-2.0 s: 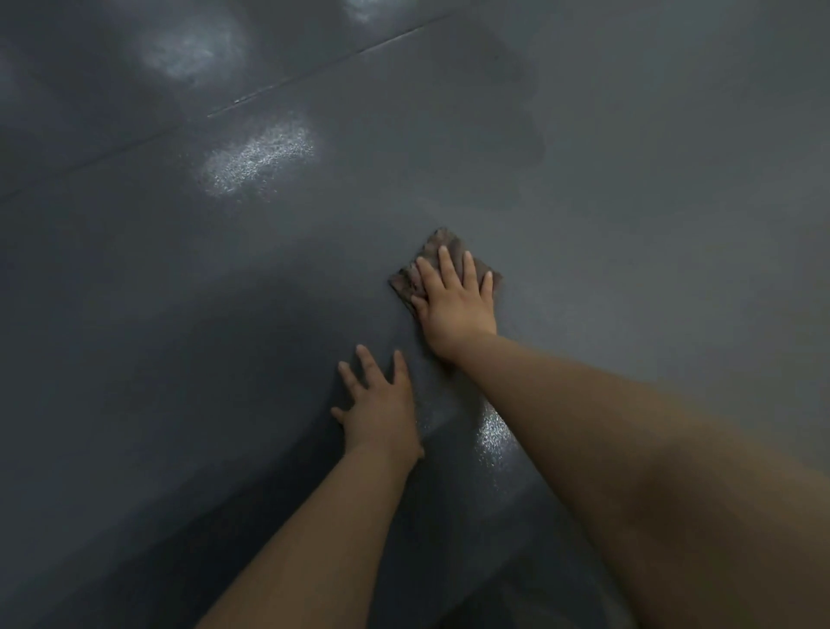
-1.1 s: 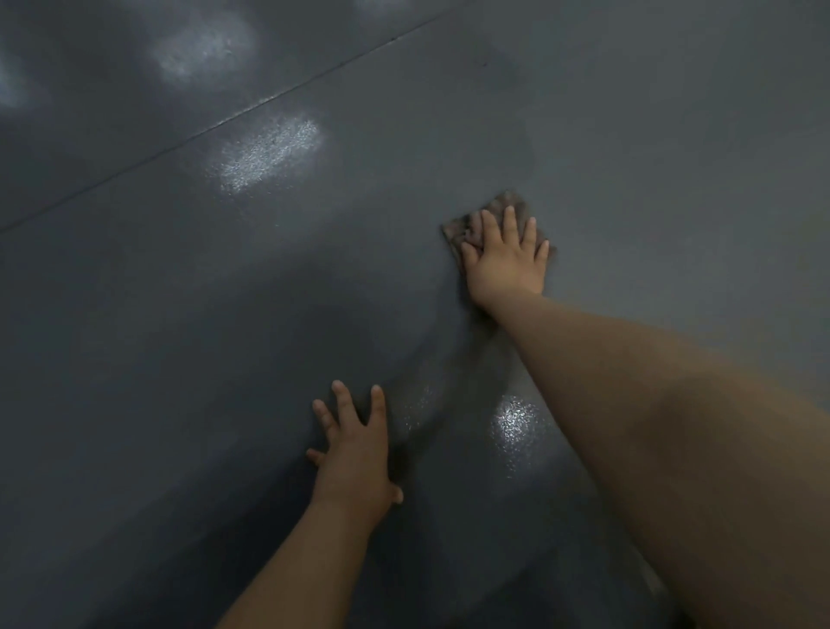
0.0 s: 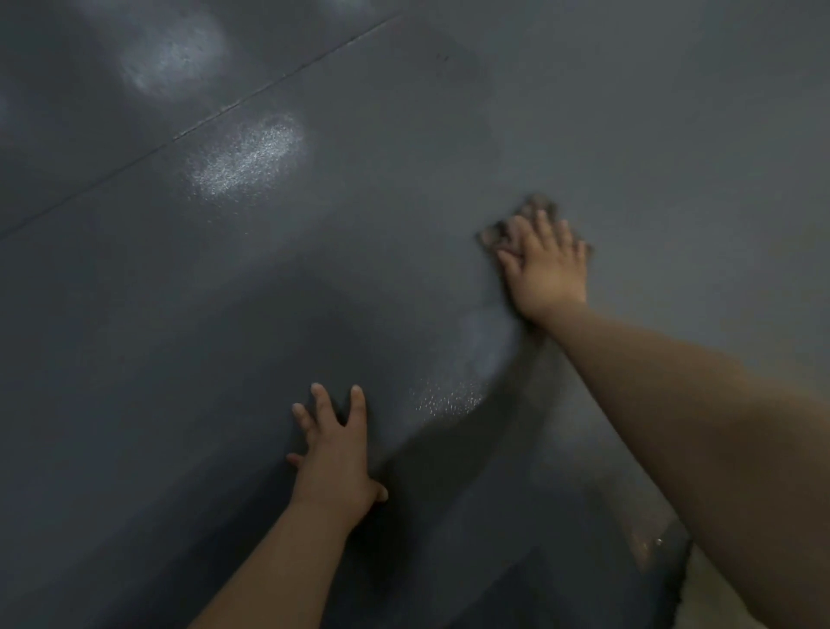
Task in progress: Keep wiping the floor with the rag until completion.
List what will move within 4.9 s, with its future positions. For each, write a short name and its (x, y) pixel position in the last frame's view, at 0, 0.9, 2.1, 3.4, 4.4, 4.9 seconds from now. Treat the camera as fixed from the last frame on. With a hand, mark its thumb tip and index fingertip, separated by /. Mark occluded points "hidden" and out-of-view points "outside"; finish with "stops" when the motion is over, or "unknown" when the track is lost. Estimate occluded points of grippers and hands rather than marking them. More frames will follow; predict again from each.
brown cleaning rag: (533, 243) (566, 316) (502, 445) (602, 511) outside outside
left hand: (386, 487)/(350, 380) (386, 487)/(350, 376) (476, 606)/(418, 499) (471, 605)/(421, 509) outside outside
right hand: (503, 250)/(519, 216) (535, 328)/(550, 288) (469, 485)/(468, 438) (567, 536)/(588, 483) outside outside

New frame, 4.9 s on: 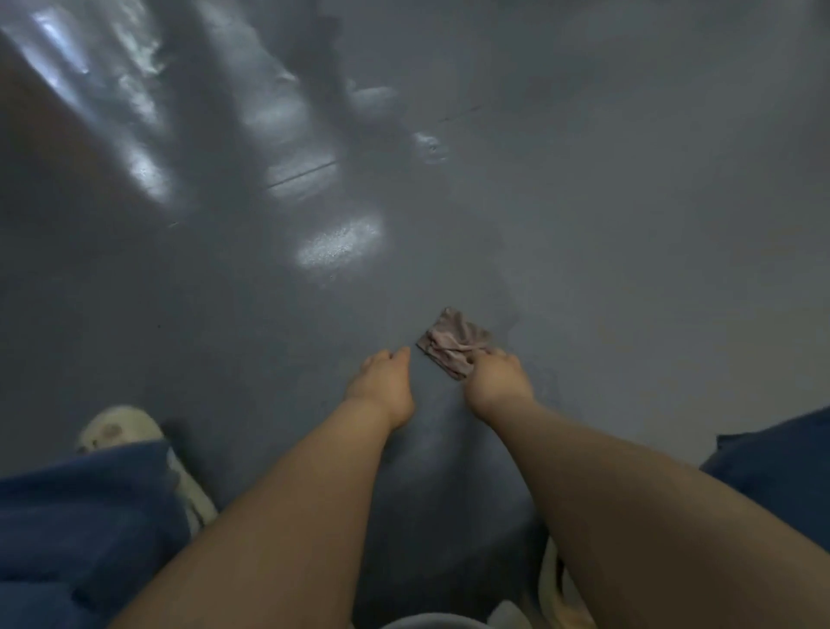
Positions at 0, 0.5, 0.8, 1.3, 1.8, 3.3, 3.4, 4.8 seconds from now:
brown cleaning rag: (455, 344) (449, 335) (450, 336) (508, 312) (532, 352) (405, 359) (346, 392) (238, 430)
left hand: (406, 391)/(403, 346) (402, 394)/(393, 356) (410, 396)/(402, 351) (415, 408)/(403, 355) (417, 410)/(403, 354) (291, 455)/(270, 392) (289, 454)/(270, 393) (200, 456)/(202, 418)
right hand: (479, 371)/(474, 355) (456, 349)/(457, 337) (439, 347)/(442, 322) (492, 319)/(504, 301) (518, 365)/(526, 344) (385, 380)/(391, 354) (337, 423)/(331, 398) (244, 424)/(257, 393)

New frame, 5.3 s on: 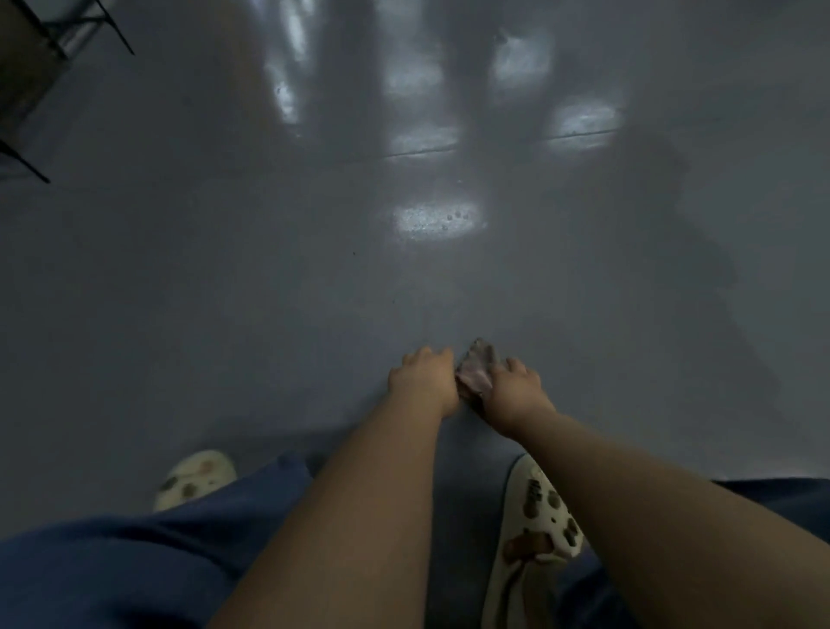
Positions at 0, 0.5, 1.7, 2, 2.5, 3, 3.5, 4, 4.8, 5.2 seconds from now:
brown cleaning rag: (477, 374) (486, 368) (454, 306) (406, 285) (404, 319) (330, 352) (380, 323) (245, 352) (233, 351) (266, 361)
left hand: (450, 393)/(444, 350) (383, 367)/(384, 331) (368, 372)/(356, 324) (358, 357)/(340, 323) (323, 354)/(290, 323) (283, 367)/(272, 328) (275, 373)/(270, 332) (235, 384)/(227, 349) (249, 369)/(257, 329) (294, 381)/(309, 375)
right hand: (480, 391)/(487, 375) (462, 378)/(483, 358) (433, 310)/(447, 297) (382, 290)/(391, 271) (388, 328)/(393, 317) (311, 371)/(319, 367) (350, 332)/(374, 313) (257, 359)/(262, 352) (252, 348)/(260, 329) (278, 340)/(284, 332)

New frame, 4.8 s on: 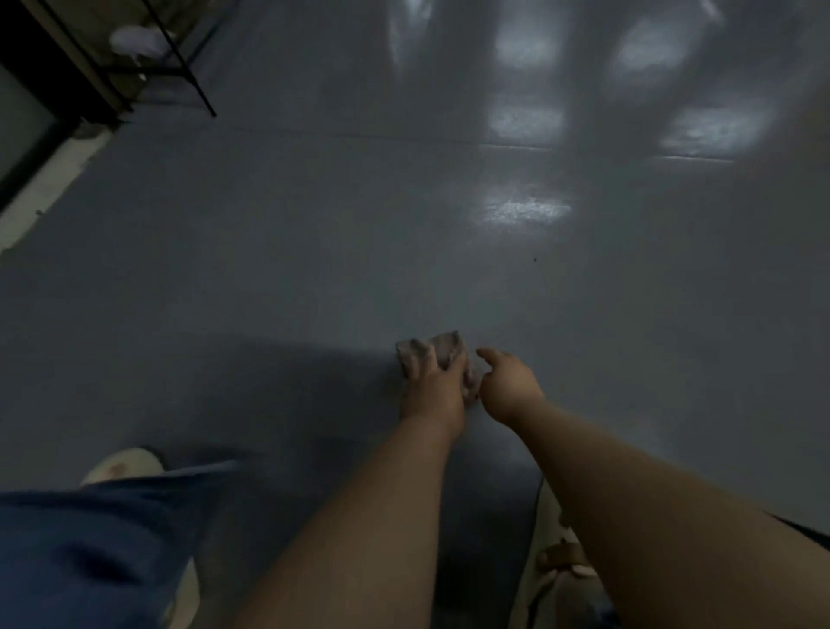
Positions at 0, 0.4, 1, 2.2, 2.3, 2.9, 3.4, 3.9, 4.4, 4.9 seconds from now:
brown cleaning rag: (438, 363) (432, 364) (295, 303) (326, 336) (282, 331) (354, 385) (286, 452) (322, 357) (393, 413) (309, 473)
left hand: (458, 390)/(466, 342) (473, 400)/(474, 390) (337, 306)/(317, 280) (345, 358)/(357, 328) (315, 340)/(310, 311) (380, 405)/(391, 377) (336, 443)/(307, 428) (360, 356)/(339, 331) (410, 452)/(412, 428) (349, 460)/(316, 439)
right hand: (480, 373)/(477, 347) (463, 351)/(463, 340) (421, 351)/(425, 322) (395, 354)/(406, 332) (397, 358)/(407, 335) (410, 382)/(420, 360) (414, 384)/(422, 359) (441, 400)/(444, 375) (453, 411)/(457, 385) (427, 432)/(430, 403)

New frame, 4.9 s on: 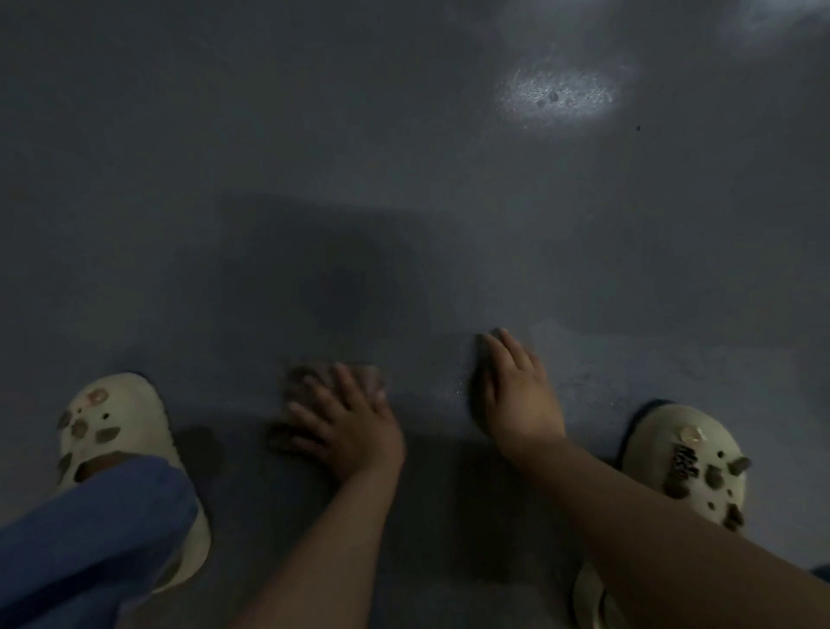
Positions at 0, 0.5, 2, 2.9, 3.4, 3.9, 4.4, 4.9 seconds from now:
brown cleaning rag: (332, 407) (462, 402) (484, 357) (607, 387) (757, 409) (813, 415) (688, 452) outside
left hand: (380, 393)/(338, 367) (456, 445)/(433, 368) (501, 414)/(479, 346) (589, 399)/(576, 331) (665, 425)/(654, 360) (655, 453)/(647, 393) (676, 466)/(665, 390) (730, 481)/(725, 416)
right hand: (485, 365)/(487, 327) (499, 403)/(502, 366) (486, 398)/(473, 343) (580, 435)/(562, 385) (713, 423)/(714, 387) (785, 433)/(775, 389) (660, 503)/(639, 448) outside

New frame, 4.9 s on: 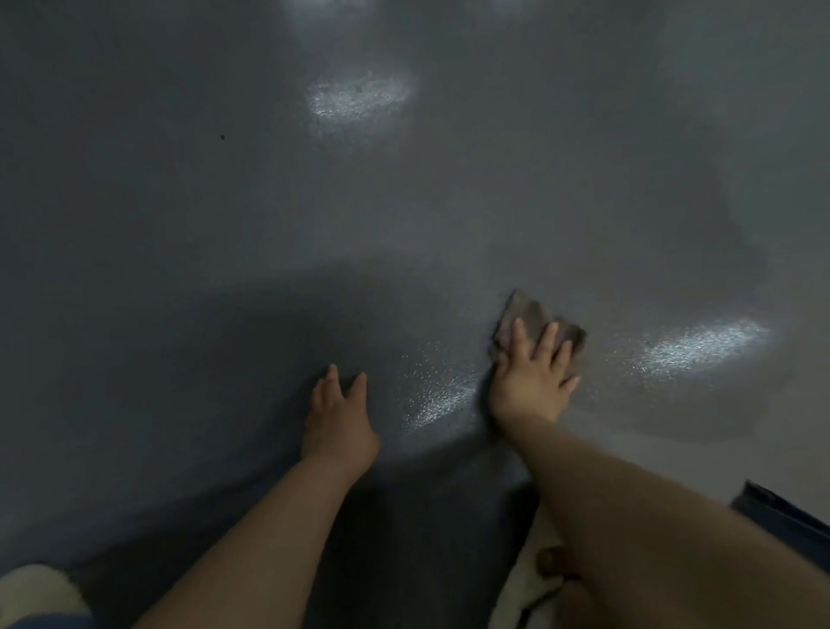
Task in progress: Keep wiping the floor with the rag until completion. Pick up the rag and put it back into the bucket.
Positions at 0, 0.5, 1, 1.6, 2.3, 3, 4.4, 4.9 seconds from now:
brown cleaning rag: (537, 341) (506, 368) (420, 419) (324, 257) hidden hidden hidden outside
left hand: (363, 413)/(355, 359) (423, 411)/(411, 356) (414, 343)/(379, 304) (306, 249)/(303, 252) unknown
right hand: (504, 353)/(521, 316) (512, 409)/(482, 364) (400, 371)/(401, 370) (322, 229)/(297, 243) unknown

